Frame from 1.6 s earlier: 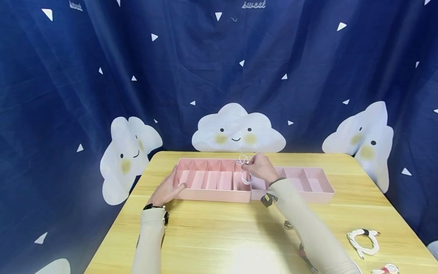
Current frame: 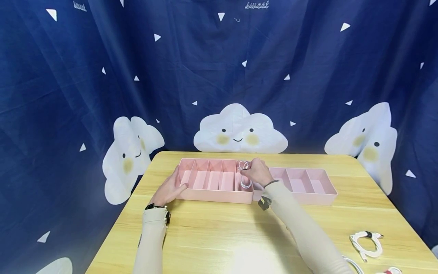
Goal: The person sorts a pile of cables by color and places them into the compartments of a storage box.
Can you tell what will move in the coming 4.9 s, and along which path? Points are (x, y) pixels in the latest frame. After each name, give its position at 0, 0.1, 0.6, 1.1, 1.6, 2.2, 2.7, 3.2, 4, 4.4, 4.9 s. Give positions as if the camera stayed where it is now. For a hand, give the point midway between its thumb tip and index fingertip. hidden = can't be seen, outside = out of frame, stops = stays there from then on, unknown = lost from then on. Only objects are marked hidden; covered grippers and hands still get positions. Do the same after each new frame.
right hand: (244, 174) (244, 174) (244, 175) (245, 174) (252, 172) (262, 173) (269, 172) (275, 173) (283, 177) (290, 177) (296, 178)

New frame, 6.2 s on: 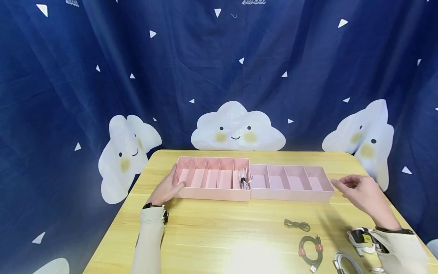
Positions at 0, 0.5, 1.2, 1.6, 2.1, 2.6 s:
right hand: (336, 185) (347, 193) (354, 206) (354, 214) (355, 227) (359, 236)

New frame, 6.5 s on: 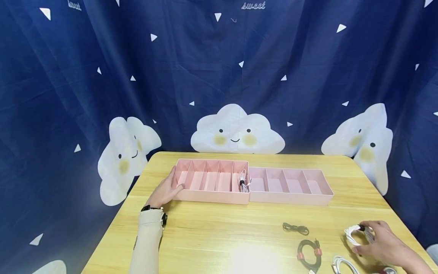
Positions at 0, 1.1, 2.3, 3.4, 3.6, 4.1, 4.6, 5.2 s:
thick white coiled cable with black strap: (359, 237) (348, 225) (328, 208) (310, 197) (309, 195) (304, 190) (295, 186) (287, 181)
right hand: (358, 239) (345, 226) (326, 211) (309, 203) (306, 201) (300, 196) (292, 192) (284, 186)

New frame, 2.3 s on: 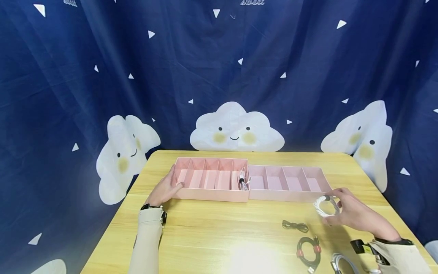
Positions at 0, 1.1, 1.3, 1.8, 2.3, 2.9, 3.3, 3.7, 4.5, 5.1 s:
thick white coiled cable with black strap: (327, 206) (310, 195) (308, 193) (303, 189) (295, 184) (287, 179) (280, 176) (272, 174) (257, 170) (246, 170)
right hand: (325, 209) (308, 201) (306, 199) (299, 194) (292, 190) (284, 184) (278, 180) (271, 176) (257, 172) (245, 172)

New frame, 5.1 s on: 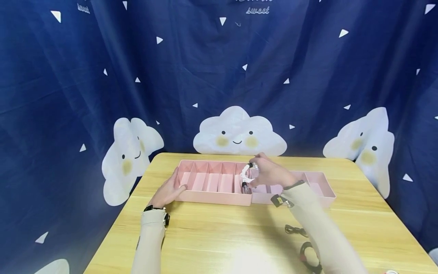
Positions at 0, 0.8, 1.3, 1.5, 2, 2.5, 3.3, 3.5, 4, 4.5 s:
thick white coiled cable with black strap: (249, 173) (240, 173) (236, 174) (234, 175) (233, 176) (231, 178) (229, 178) stops
right hand: (249, 174) (238, 176) (235, 178) (234, 179) (231, 181) (229, 182) (227, 183) (227, 183) (226, 182) (225, 180)

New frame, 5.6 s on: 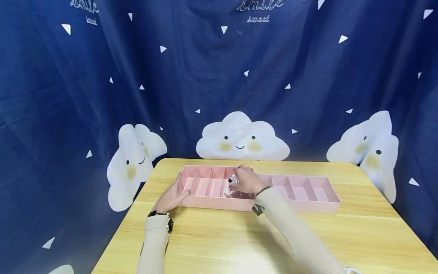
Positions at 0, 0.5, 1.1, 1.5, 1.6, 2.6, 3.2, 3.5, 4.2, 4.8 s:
right hand: (231, 180) (237, 181) (247, 178) (255, 180) (258, 180) (276, 189) (287, 201) (291, 204) (297, 215) (303, 234)

